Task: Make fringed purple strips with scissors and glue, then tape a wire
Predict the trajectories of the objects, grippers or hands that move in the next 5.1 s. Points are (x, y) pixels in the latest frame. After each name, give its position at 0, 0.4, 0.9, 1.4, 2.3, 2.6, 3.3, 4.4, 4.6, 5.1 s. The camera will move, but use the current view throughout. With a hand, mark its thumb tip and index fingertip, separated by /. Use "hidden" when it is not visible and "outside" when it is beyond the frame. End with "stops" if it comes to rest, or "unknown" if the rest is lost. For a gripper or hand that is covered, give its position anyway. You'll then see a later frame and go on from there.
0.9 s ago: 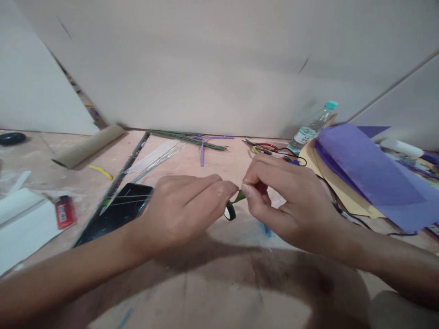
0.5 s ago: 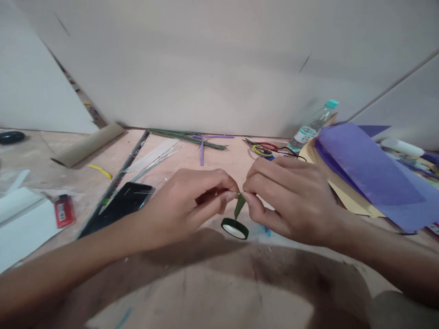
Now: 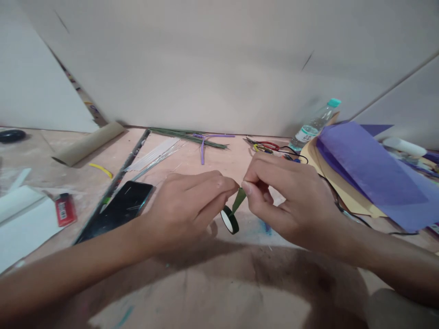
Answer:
green floral tape roll: (230, 219) (231, 221) (232, 211) (224, 243) (222, 224) (225, 212) (224, 218) (212, 229) (241, 195) (208, 204)
thin silver wire: (141, 202) (140, 202) (140, 202) hidden hidden hidden hidden (204, 176) (181, 173) (149, 171)
left hand: (223, 187)/(232, 196) (240, 201)/(232, 222) (223, 194)/(230, 199) (228, 193)/(228, 212) (231, 195)/(233, 209) (223, 186)/(234, 192) (234, 194)/(236, 203) (248, 197)/(247, 198) (246, 197)/(246, 202) (237, 190)/(240, 195)
right hand: (250, 181)/(253, 197) (249, 200)/(250, 206) (253, 182)/(258, 198) (252, 191)/(255, 205) (250, 193)/(251, 205) (249, 183)/(258, 203) (251, 188)/(252, 194) (251, 200)/(251, 213) (250, 196)/(253, 212) (246, 188)/(243, 194)

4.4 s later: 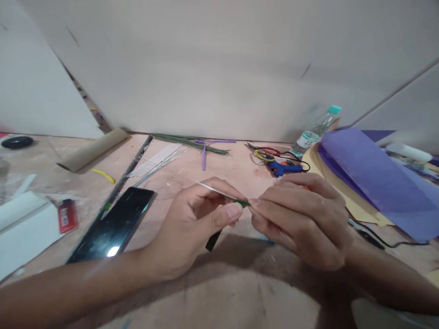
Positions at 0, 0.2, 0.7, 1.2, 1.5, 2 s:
green floral tape roll: (213, 239) (243, 205) (210, 213) (205, 214) (223, 224) (215, 221)
thin silver wire: (206, 186) (183, 182) (151, 180) (151, 180) (149, 161) (151, 156)
left hand: (250, 207)/(248, 208) (248, 207)/(248, 212) (239, 199)/(242, 205) (239, 201)/(245, 206) (239, 197)/(235, 205) (232, 190)/(222, 208)
right hand: (253, 209)/(253, 224) (252, 206)/(255, 222) (248, 197)/(245, 203) (253, 200)/(245, 213) (243, 200)/(247, 213) (239, 198)/(240, 201)

